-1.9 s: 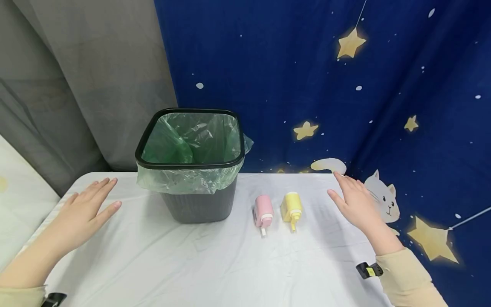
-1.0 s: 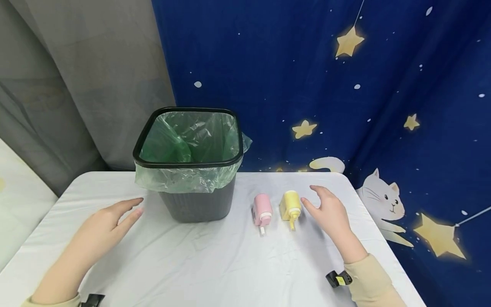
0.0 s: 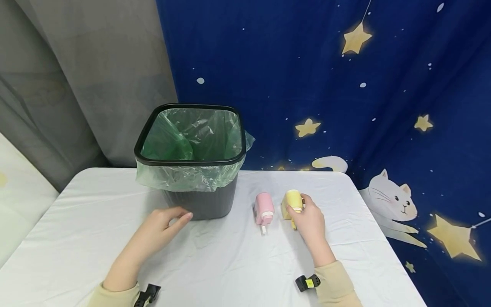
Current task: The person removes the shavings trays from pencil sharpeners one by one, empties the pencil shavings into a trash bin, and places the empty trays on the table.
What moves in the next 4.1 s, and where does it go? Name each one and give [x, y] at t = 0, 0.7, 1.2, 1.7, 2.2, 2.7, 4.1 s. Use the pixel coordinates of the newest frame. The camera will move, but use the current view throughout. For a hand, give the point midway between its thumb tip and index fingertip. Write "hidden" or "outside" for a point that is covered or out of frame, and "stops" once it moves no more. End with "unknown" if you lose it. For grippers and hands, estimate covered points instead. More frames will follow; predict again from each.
yellow pencil sharpener: [292, 203] [293, 202] [293, 202] [295, 198] [292, 201] [285, 213] [264, 247]
translucent yellow shavings tray: [285, 210] [284, 209] [283, 209] [284, 205] [279, 209] [270, 223] [253, 261]
left hand: [187, 218] [199, 219] [201, 221] [202, 220] [206, 217] [216, 224] [245, 254]
right hand: [291, 201] [289, 204] [291, 203] [295, 198] [291, 201] [283, 213] [260, 247]

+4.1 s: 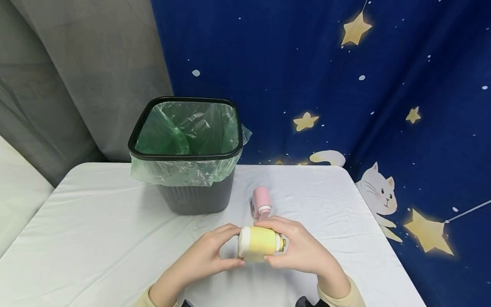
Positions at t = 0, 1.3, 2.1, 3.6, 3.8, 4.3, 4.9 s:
yellow pencil sharpener: [261, 242] [261, 251] [262, 252] [275, 230] [272, 232] [263, 238] [260, 239]
translucent yellow shavings tray: [250, 257] [249, 266] [248, 267] [230, 236] [229, 235] [228, 235] [225, 235]
left hand: [243, 249] [239, 261] [239, 262] [217, 239] [216, 239] stops
right hand: [257, 243] [256, 253] [258, 256] [273, 235] [270, 236] [261, 242] [258, 244]

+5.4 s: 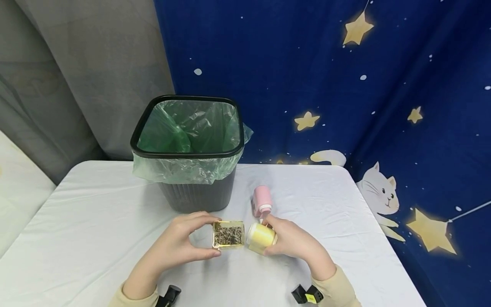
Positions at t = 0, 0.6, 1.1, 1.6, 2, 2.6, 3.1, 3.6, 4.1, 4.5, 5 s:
translucent yellow shavings tray: [229, 235] [225, 233] [218, 228] [212, 222] [203, 212] [187, 197] [175, 183] [163, 165] [155, 145] [156, 130] [158, 115]
left hand: [216, 238] [212, 236] [205, 232] [199, 225] [191, 216] [173, 203] [162, 190] [149, 174] [141, 153] [140, 137] [141, 121]
right hand: [259, 242] [266, 199] [267, 167] [259, 144] [247, 134] [236, 135] stops

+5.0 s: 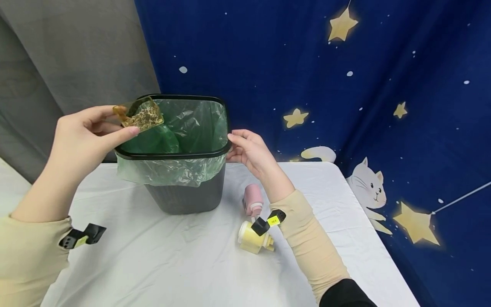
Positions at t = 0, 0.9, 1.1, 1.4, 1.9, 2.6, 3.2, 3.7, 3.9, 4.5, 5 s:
translucent yellow shavings tray: [141, 115] [141, 102] [143, 98] [142, 94] [143, 93] [147, 97] [147, 100] [147, 103] [146, 103] [145, 105] [143, 108]
left hand: [124, 121] [125, 104] [128, 100] [128, 95] [131, 93] [134, 98] [134, 98] [135, 101] [134, 103] [135, 105] [135, 108]

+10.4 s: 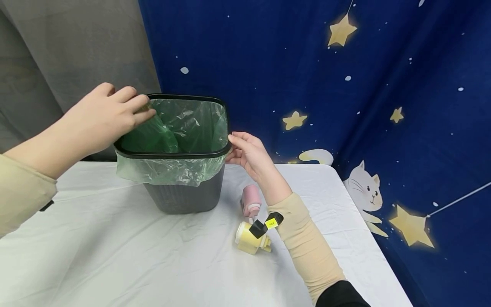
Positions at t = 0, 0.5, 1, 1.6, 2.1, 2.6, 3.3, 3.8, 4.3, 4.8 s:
translucent yellow shavings tray: hidden [137, 109] [126, 100] [105, 93] [84, 100] [78, 122] [88, 149] [97, 167] [101, 178] [105, 189]
left hand: [135, 112] [126, 103] [111, 98] [89, 101] [69, 105] [63, 128] [76, 157] [83, 175] [87, 187] [93, 197]

